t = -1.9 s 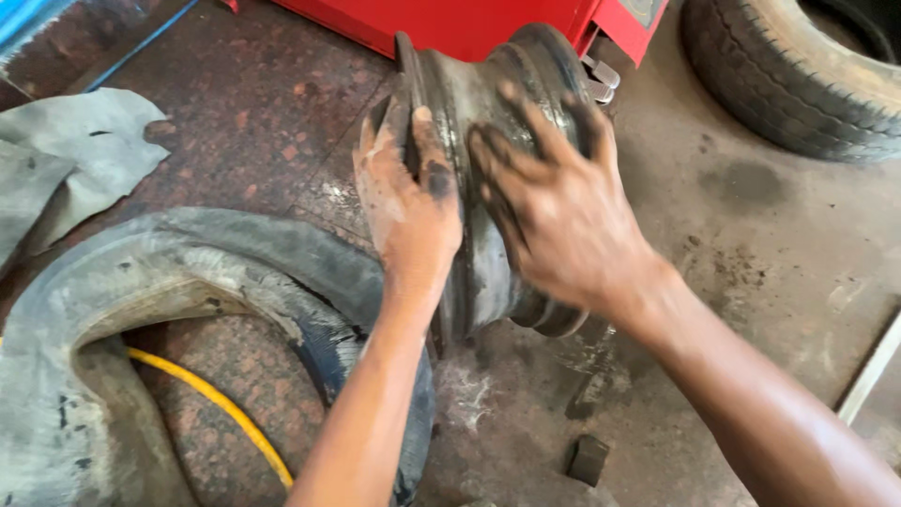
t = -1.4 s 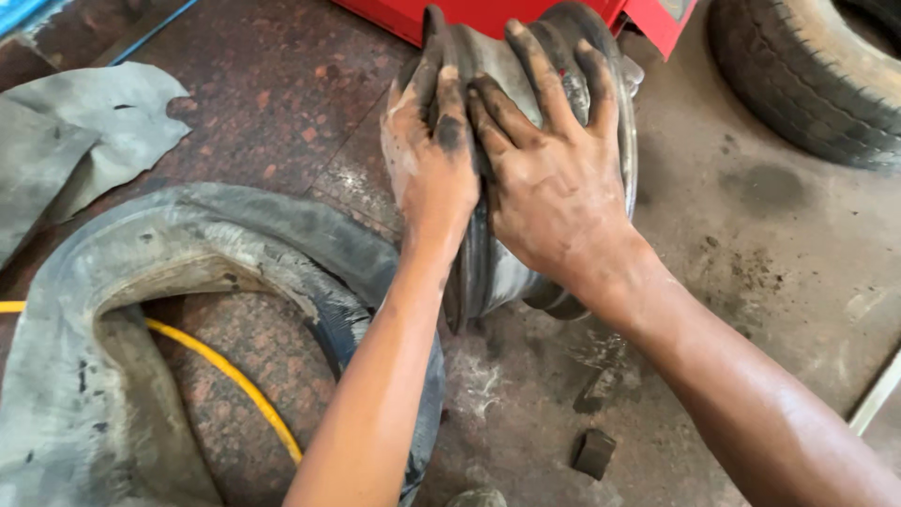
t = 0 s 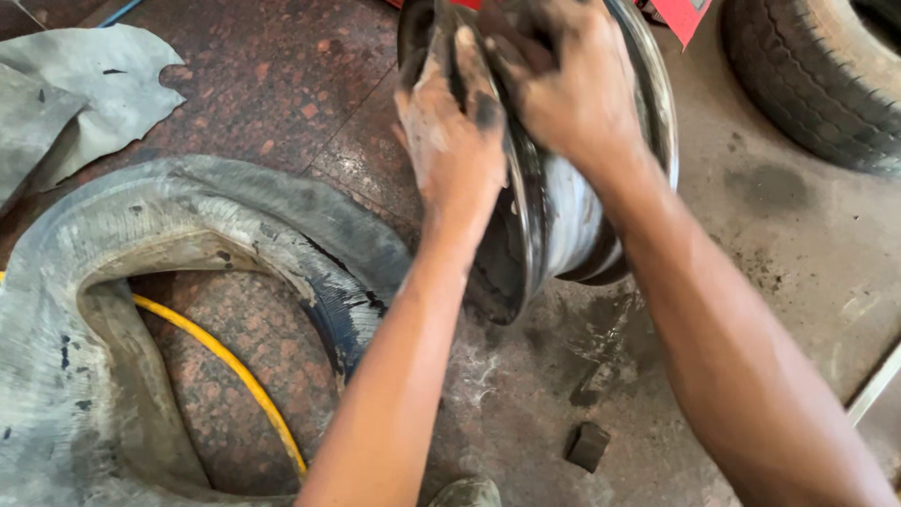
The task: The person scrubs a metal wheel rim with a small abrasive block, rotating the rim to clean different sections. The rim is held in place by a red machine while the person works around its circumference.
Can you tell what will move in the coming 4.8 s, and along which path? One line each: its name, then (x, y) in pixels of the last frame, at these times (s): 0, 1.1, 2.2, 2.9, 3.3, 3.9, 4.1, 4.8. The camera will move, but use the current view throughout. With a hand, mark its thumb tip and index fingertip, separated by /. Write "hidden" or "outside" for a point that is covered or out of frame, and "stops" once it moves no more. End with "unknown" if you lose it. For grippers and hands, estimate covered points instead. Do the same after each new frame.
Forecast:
folded reddish-brown abrasive pad: (515, 31) (522, 149) (533, 167) (525, 76) (531, 116) (540, 178) (522, 104) (513, 47)
left hand: (476, 57)/(443, 35) (459, 19)/(437, 3) (455, 42)/(431, 10) (460, 56)/(438, 19) (460, 30)/(435, 15) (457, 28)/(432, 9) (441, 20)/(420, 0) (453, 45)/(424, 28)
right hand: (500, 51)/(522, 36) (515, 151)/(537, 135) (520, 152)/(539, 163) (505, 84)/(532, 65) unknown

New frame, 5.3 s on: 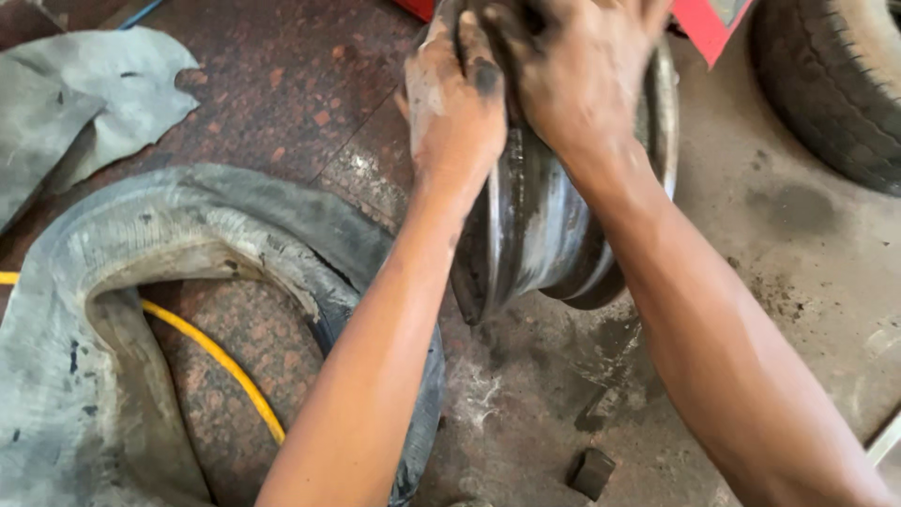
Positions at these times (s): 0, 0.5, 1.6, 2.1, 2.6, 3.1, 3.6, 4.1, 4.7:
metal wheel rim: (552, 144) (552, 164) (548, 171) (550, 157) (546, 151) (548, 161) (550, 152) (540, 158) (540, 158)
folded reddish-brown abrasive pad: (518, 17) (511, 8) hidden (517, 28) (577, 32) (542, 152) (556, 160) (568, 108) (569, 137)
left hand: (473, 34)/(451, 6) (486, 83)/(463, 34) (483, 51)/(454, 11) (458, 30)/(443, 16) (462, 12)/outside (458, 26)/outside (463, 28)/outside (472, 37)/(458, 7) (477, 36)/(450, 26)

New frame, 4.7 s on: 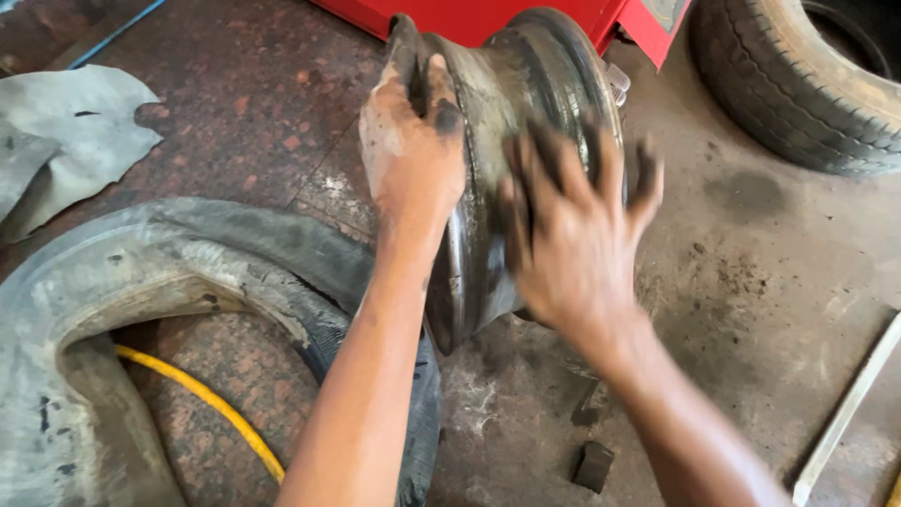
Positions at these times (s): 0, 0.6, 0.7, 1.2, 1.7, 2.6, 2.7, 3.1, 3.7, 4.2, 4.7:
folded reddish-brown abrasive pad: (535, 152) (528, 187) (520, 107) (522, 161) (532, 201) (591, 189) (596, 189) (591, 180) (561, 61) (538, 184) (527, 163)
left hand: (439, 58)/(410, 48) (431, 50)/(402, 36) (434, 54)/(407, 36) (431, 38)/(396, 21) (426, 33)/(399, 12) (458, 52)/(444, 13) (456, 59)/(443, 16) (458, 71)/(442, 29) (453, 66)/(433, 36) (440, 49)/(439, 53) (433, 57)/(445, 92)
right hand: (505, 181)/(517, 138) (499, 219)/(518, 163) (501, 156)/(525, 104) (495, 181)/(516, 128) (508, 236)/(527, 177) (580, 183)/(604, 179) (584, 179)/(615, 172) (584, 162)/(620, 135) (555, 69)/(571, 55) (535, 159)/(546, 166) (512, 150)/(520, 151)

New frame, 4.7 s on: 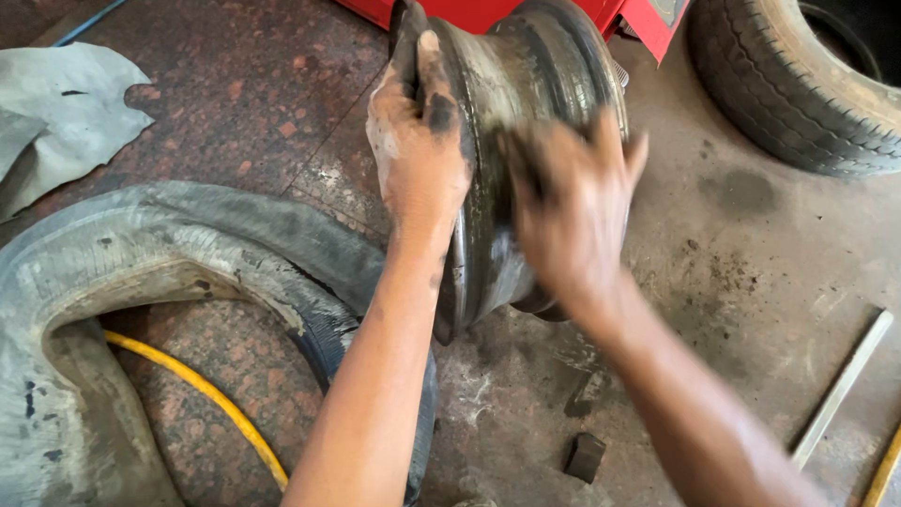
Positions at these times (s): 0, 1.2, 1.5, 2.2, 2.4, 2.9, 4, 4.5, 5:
metal wheel rim: (514, 163) (506, 160) (514, 154) (515, 191) (504, 169) (499, 144) (546, 193) (536, 190) (546, 198)
folded reddish-brown abrasive pad: (524, 158) (479, 125) (489, 158) (667, 119) (726, 160) (616, 161) (678, 206) (591, 215) (571, 85)
left hand: (430, 51)/(442, 87) (417, 41)/(430, 36) (423, 33)/(442, 33) (506, 183)/(488, 108) (525, 108)/(502, 45) (517, 203)/(525, 122) (576, 213)/(584, 138) (527, 77)/(514, 60) (509, 83)/(482, 18)
right hand: (509, 145)/(516, 147) (476, 130)/(469, 109) (479, 146)/(475, 114) (734, 78)/(713, 77) (782, 130)/(760, 131) (605, 167)/(619, 152) (686, 193)/(689, 187) (581, 204)/(597, 194) (546, 106)/(567, 71)

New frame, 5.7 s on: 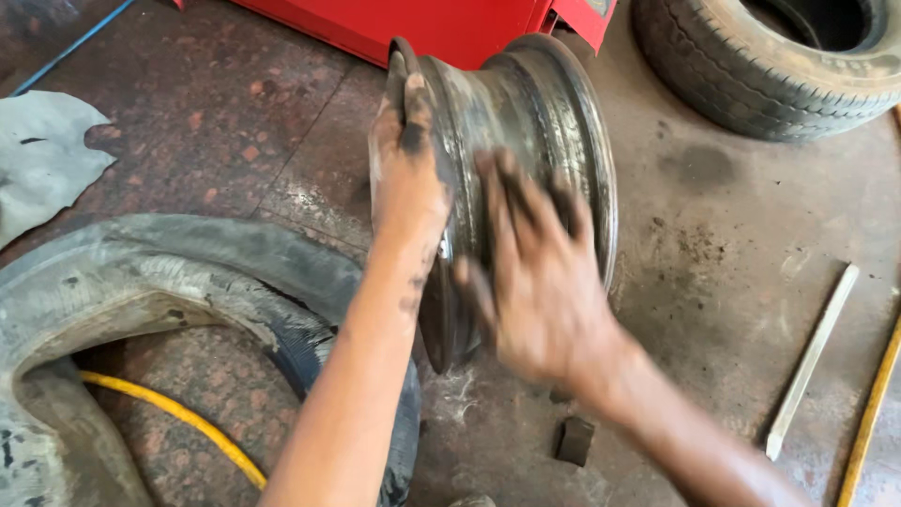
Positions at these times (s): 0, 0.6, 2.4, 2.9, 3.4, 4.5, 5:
metal wheel rim: (504, 194) (500, 193) (512, 163) (503, 159) (505, 155) (512, 185) (524, 195)
folded reddish-brown abrasive pad: (504, 176) (491, 145) (523, 119) (491, 142) (480, 147) (444, 60) (456, 67)
left hand: (416, 82)/(424, 63) (409, 59)/(401, 36) (437, 34)/(406, 38) (415, 23)/(396, 26) (410, 30)/(413, 28) (411, 65)/(386, 39) (440, 116)/(412, 89)
right hand: (463, 252)/(490, 162) (462, 222)/(486, 134) (488, 186)/(516, 116) (482, 228)/(489, 153) (477, 164)/(488, 124) (445, 77)/(467, 57) (457, 89)/(469, 68)

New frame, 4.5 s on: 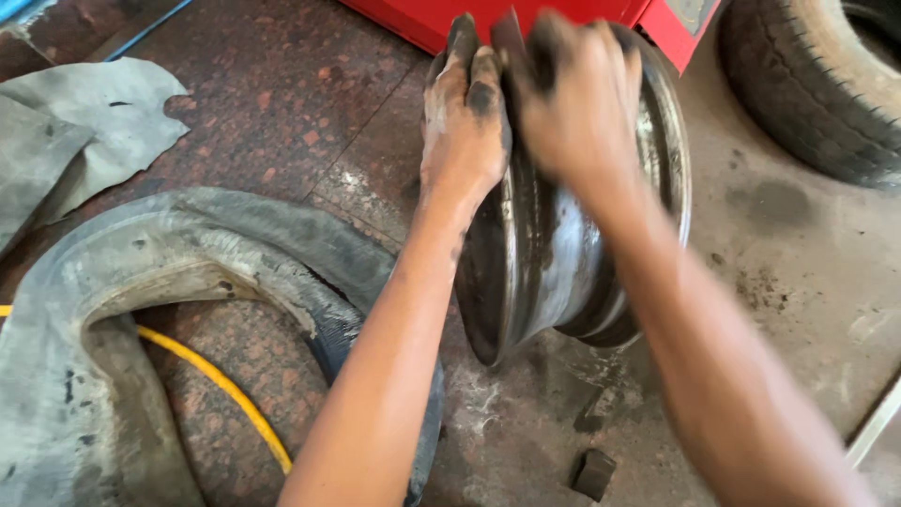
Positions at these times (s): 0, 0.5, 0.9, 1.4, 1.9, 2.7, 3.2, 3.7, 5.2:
metal wheel rim: (566, 186) (578, 198) (586, 190) (584, 199) (586, 222) (577, 217) (585, 200) (584, 198) hidden
folded reddish-brown abrasive pad: (518, 49) (530, 58) (535, 45) (522, 40) (509, 62) (528, 85) (540, 67) (551, 74) (565, 116)
left hand: (484, 51)/(462, 22) (506, 107)/(480, 75) (507, 106)/(488, 66) (515, 144)/(495, 97) (524, 174)/(500, 120) (509, 167)/(490, 120) (512, 108)/(488, 69) (515, 115)/(490, 85) unknown
right hand: (517, 67)/(542, 49) (528, 81)/(543, 61) (540, 71)/(557, 42) (512, 47)/(529, 26) (509, 59)/(523, 48) (521, 96)/(550, 75) (547, 107)/(566, 87) (553, 123)/(586, 94) (546, 131)/(580, 94)

